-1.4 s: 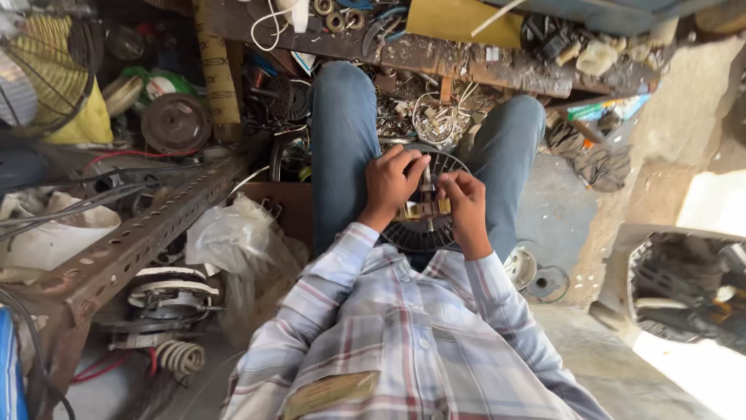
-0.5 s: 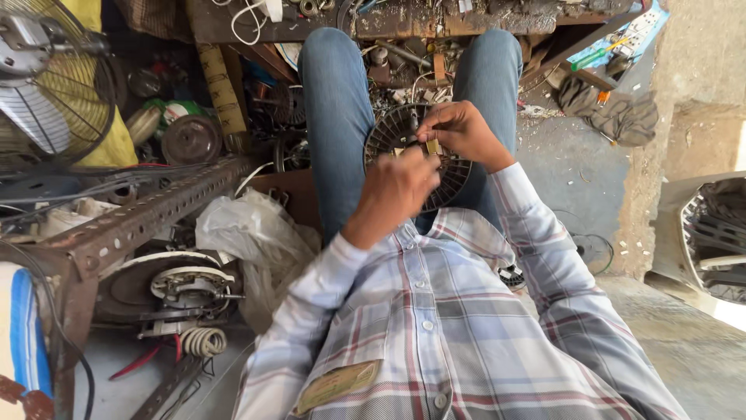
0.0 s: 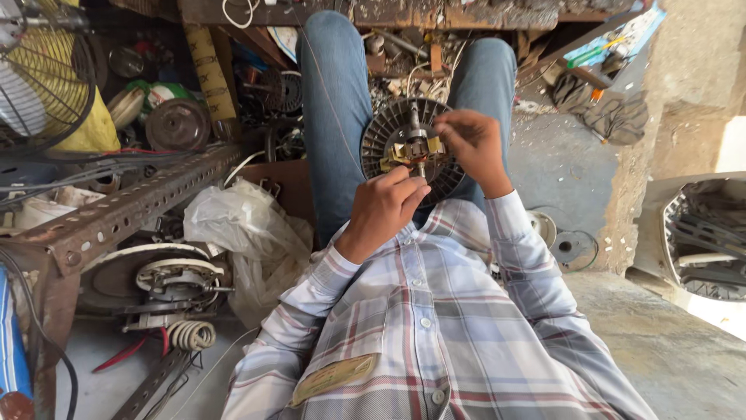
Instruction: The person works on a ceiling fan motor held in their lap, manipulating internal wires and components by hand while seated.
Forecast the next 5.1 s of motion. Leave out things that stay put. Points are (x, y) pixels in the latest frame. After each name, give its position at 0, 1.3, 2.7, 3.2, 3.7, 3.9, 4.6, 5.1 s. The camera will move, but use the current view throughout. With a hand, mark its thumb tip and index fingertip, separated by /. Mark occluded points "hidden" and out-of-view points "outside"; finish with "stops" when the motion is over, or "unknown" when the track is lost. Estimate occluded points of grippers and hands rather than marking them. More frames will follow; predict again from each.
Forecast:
left hand: (426, 189)/(420, 186) (416, 95)/(405, 101) (409, 108)/(398, 115) (432, 129)/(424, 135) (410, 201)/(396, 205) (392, 146)/(385, 155) (426, 154)/(419, 161) (391, 133)/(383, 144)
right hand: (439, 126)/(436, 120) (445, 115)/(455, 128) (425, 185)/(424, 162) (426, 122)/(420, 117) (428, 169)/(419, 155) (422, 179)/(419, 160) (432, 122)/(427, 115) (423, 181)/(421, 156)

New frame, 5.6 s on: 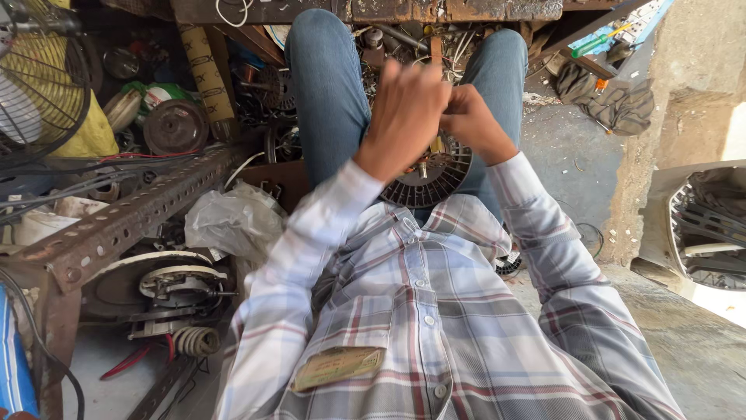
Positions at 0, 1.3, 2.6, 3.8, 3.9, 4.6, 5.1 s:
left hand: (435, 93)/(436, 99) (429, 139)/(424, 144) (425, 160)/(422, 166) (433, 140)/(428, 150) (434, 173)/(430, 182) (403, 123)/(390, 123) (435, 119)/(423, 135)
right hand: (427, 121)/(423, 115) (426, 124)/(421, 120) (430, 132)/(426, 126) (435, 121)/(431, 118) (431, 132)/(427, 130) (426, 194)/(421, 165) (427, 123)/(418, 117)

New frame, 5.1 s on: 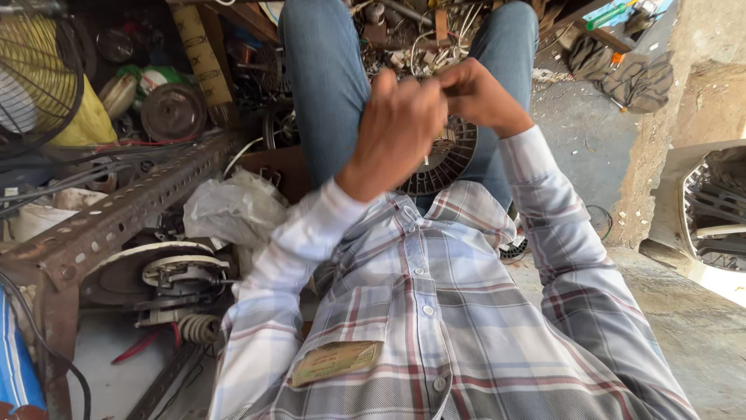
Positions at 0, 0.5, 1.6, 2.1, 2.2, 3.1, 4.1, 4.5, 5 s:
left hand: (438, 105)/(425, 122) (411, 192)/(401, 193) (419, 193)/(416, 182) (410, 185)/(401, 184) (410, 188)/(404, 188) (439, 147)/(432, 158) (423, 50)/(419, 62) (426, 146)/(421, 151) (397, 126)/(377, 142)
right hand: (430, 109)/(420, 102) (430, 165)/(423, 154) (447, 107)/(445, 93) (424, 177)/(418, 156) (426, 173)/(421, 157) (436, 118)/(429, 114) (445, 104)/(448, 100) (433, 116)/(423, 114) (426, 172)/(418, 149)

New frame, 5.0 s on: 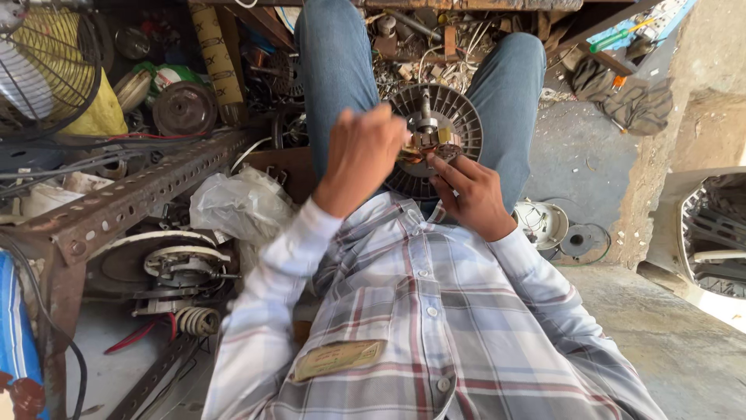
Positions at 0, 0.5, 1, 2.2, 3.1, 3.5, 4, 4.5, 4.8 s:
thin copper winding wire: hidden hidden (344, 118) (342, 109) hidden hidden hidden (342, 136) (342, 133)
left hand: (408, 132)/(387, 146) (450, 72)/(444, 80) (423, 193)/(418, 190) (417, 188)/(420, 181) (403, 136)/(387, 134) (410, 111)/(393, 107) (445, 61)/(440, 68) (420, 204)/(415, 192) (406, 130)/(390, 143)
right hand: (434, 179)/(427, 156) (437, 110)/(431, 104) (446, 147)/(443, 148) (458, 130)/(453, 127) (432, 182)/(432, 167) (430, 181)/(428, 159) (433, 113)/(430, 109) (447, 153)/(440, 149) (432, 184)/(429, 165)

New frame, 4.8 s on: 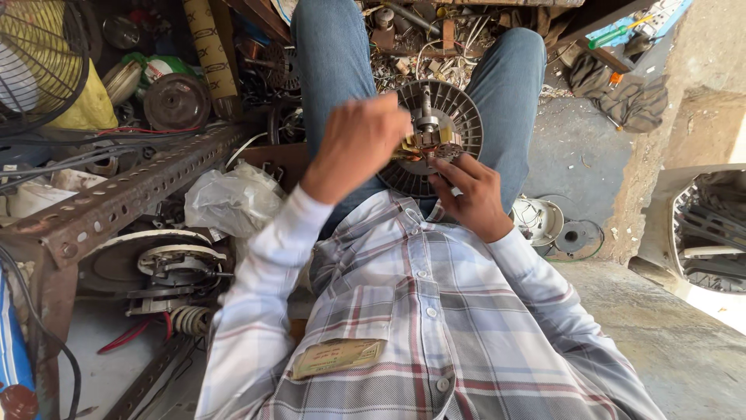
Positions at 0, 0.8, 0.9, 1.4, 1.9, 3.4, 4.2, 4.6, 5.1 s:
left hand: (405, 123)/(388, 136) (428, 176)/(428, 178) (419, 188)/(423, 178) (419, 93)/(406, 93) (431, 54)/(419, 66) (457, 48)/(449, 50) (412, 173)/(390, 176) (423, 98)/(412, 88) (440, 45)/(430, 53)
right hand: (431, 179)/(428, 159) (447, 111)/(439, 104) (459, 106)/(456, 101) (426, 182)/(425, 149) (443, 158)/(458, 164) (439, 100)/(441, 98) (446, 170)/(432, 151) (424, 178)/(419, 157) (459, 116)/(461, 116)

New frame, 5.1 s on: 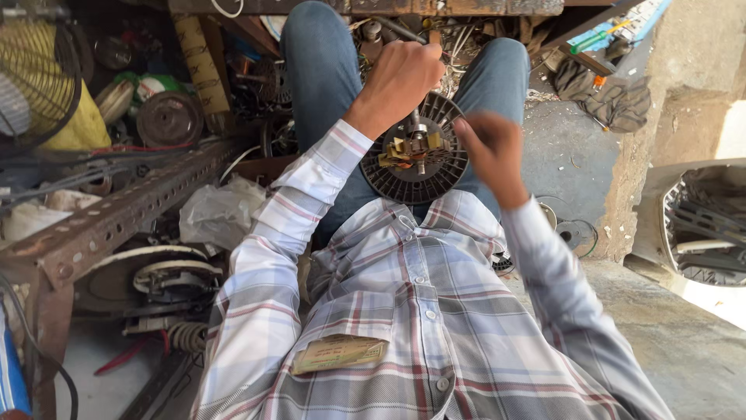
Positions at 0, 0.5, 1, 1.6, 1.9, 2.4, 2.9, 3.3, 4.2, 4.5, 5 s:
thin copper winding wire: hidden (342, 123) hidden hidden hidden hidden hidden hidden hidden hidden (303, 122)
left hand: (431, 63)/(422, 71) (424, 194)/(420, 196) (399, 136)/(383, 139) (449, 71)/(443, 77) (424, 177)/(420, 183) (400, 132)/(382, 143) (446, 74)/(441, 74) (429, 170)/(430, 171) (449, 61)/(439, 68) (424, 165)/(425, 163) (397, 165)/(389, 166)
right hand: (452, 130)/(454, 129) (434, 129)/(428, 124) (423, 189)/(419, 163) (430, 125)/(425, 115) (437, 130)/(423, 129) (421, 188)/(417, 161) (449, 118)/(450, 121) (431, 127)/(427, 124) (435, 110)/(435, 97) (432, 131)/(426, 126) (426, 182)/(422, 162)

